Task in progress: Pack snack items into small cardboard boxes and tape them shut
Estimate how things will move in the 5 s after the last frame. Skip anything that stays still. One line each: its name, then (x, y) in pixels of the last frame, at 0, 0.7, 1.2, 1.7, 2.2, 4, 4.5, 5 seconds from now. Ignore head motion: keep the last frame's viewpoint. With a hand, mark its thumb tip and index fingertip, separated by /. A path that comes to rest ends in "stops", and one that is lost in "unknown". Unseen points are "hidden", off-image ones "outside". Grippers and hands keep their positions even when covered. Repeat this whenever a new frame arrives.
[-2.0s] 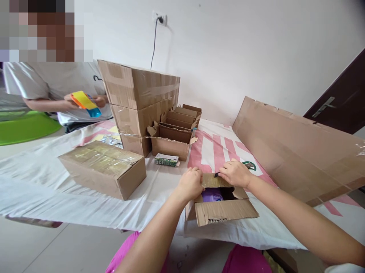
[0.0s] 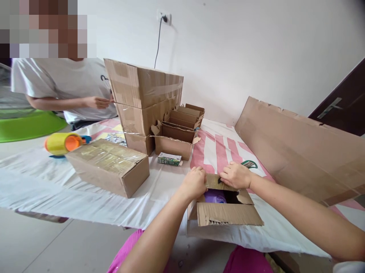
small cardboard box with torn flaps: (221, 205) (222, 204) (222, 204) (222, 204) (221, 204) (223, 200) (226, 200) (221, 197)
green utility knife: (238, 171) (245, 179) (244, 185) (235, 187) (239, 193) hidden hidden (300, 254)
left hand: (206, 190)/(205, 183) (206, 189)/(205, 182) (205, 187)/(206, 182) (203, 184)/(205, 182) (203, 185)/(206, 182) (205, 186)/(205, 183) (207, 183)/(205, 180) (198, 167)/(197, 168)
right hand: (221, 179)/(224, 177) (224, 179)/(228, 179) (223, 178)/(226, 180) (222, 177)/(224, 182) (221, 175)/(224, 185) unknown

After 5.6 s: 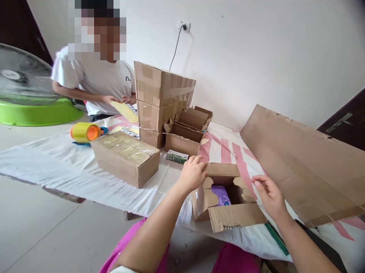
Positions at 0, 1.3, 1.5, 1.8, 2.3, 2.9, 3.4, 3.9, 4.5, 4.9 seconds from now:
small cardboard box with torn flaps: (227, 198) (223, 193) (224, 191) (222, 192) (222, 191) (222, 191) (237, 192) (237, 192) (228, 192) (222, 191)
purple tissue pack: (221, 196) (221, 196) (221, 196) (221, 196) (221, 196) (221, 196) (221, 196) (221, 196) (221, 196) (215, 187)
scrap of clear tape: hidden hidden hidden (197, 174) (196, 177) (195, 179) (224, 203) (309, 258) hidden hidden
left hand: (206, 171)/(209, 165) (199, 180)/(198, 177) (191, 181)/(192, 176) (196, 192)/(195, 186) (196, 192)/(196, 185) (191, 182)/(189, 183) (219, 198)/(217, 202) (211, 178)/(209, 178) (220, 207)/(217, 189) (209, 209)/(209, 184)
right hand: (253, 184)/(249, 180) (241, 181)/(238, 174) (241, 182)/(239, 175) (241, 181)/(238, 175) (240, 180)/(239, 175) (240, 180)/(240, 174) (229, 213)/(228, 208) (308, 243)/(311, 246) (257, 192)/(255, 186) (215, 194)/(218, 188)

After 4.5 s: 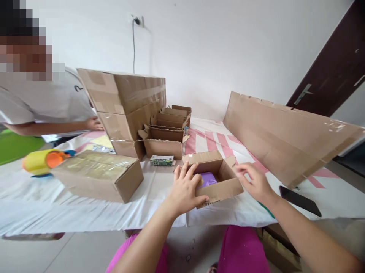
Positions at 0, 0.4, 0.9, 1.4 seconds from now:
small cardboard box with torn flaps: (211, 180) (208, 181) (206, 176) (174, 168)
purple tissue pack: (208, 180) (202, 179) (204, 174) (237, 196)
left hand: (208, 196)/(203, 181) (199, 201)/(195, 178) (181, 197)/(179, 181) (144, 180)/(155, 161)
right hand: (239, 173)/(237, 167) (204, 185)/(207, 179) (210, 172)/(218, 168) (250, 187)/(247, 176)

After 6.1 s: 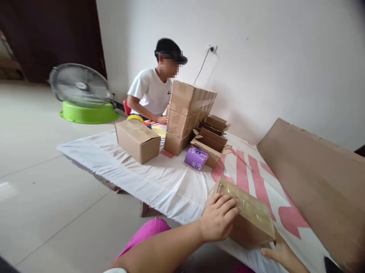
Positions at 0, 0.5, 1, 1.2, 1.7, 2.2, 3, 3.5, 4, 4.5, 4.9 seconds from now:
green utility knife: hidden (292, 254) (253, 195) (247, 195) (302, 224) (295, 221) (324, 238) (330, 252) (294, 261) (302, 261) (302, 261)
small cardboard box with yellowish tape: (244, 215) (242, 212) (243, 212) (243, 212) (245, 213) (244, 213) (247, 216) (249, 217) (250, 220) (247, 219) (245, 219)
left hand: (233, 219)/(241, 210) (233, 217)/(241, 211) (233, 218)/(242, 210) (233, 216)/(240, 211) (233, 217)/(239, 212) (234, 216)/(240, 212) (236, 219)/(242, 216) (228, 205)/(229, 202) (232, 213)/(231, 213) stops
right hand: (262, 242)/(260, 219) (284, 238)/(282, 231) (236, 194)/(232, 190) (229, 189)/(229, 194) (266, 213)/(265, 218) (263, 210)/(261, 214) (280, 222)/(279, 227) (292, 218)/(298, 231) (277, 231)/(273, 231) (264, 219)/(261, 202) (261, 225)/(271, 205)

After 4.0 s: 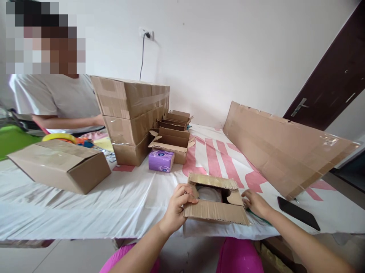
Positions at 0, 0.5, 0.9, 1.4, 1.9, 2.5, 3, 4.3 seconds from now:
left hand: (198, 203)/(198, 204) (197, 203)/(198, 203) (197, 203)/(198, 203) (183, 197)/(189, 192) (181, 185)/(185, 179) (187, 189)/(191, 177) (187, 188)/(192, 183) (195, 179)/(195, 178)
right hand: (243, 196)/(242, 197) (230, 193)/(227, 180) (229, 200)/(236, 178) (229, 188)/(226, 189) (228, 190)/(226, 189) (230, 187)/(227, 187) (230, 188)/(226, 188) (209, 180)/(209, 184)

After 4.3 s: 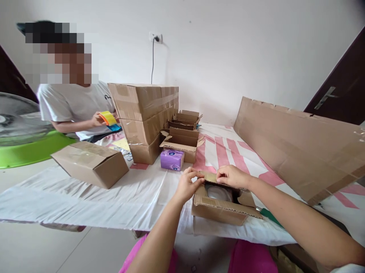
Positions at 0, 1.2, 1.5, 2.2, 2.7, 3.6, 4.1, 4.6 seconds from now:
green utility knife: (269, 215) (265, 212) (272, 217) (239, 185) (235, 186) (235, 188) stops
left hand: (204, 178)/(204, 177) (201, 182)/(204, 180) stops
right hand: (218, 180)/(218, 184) (262, 211)/(256, 202) (266, 209)/(258, 202) (229, 179)/(221, 177) (225, 180)/(218, 178) (227, 182)/(219, 178) (227, 184)/(220, 182) (227, 186)/(219, 183)

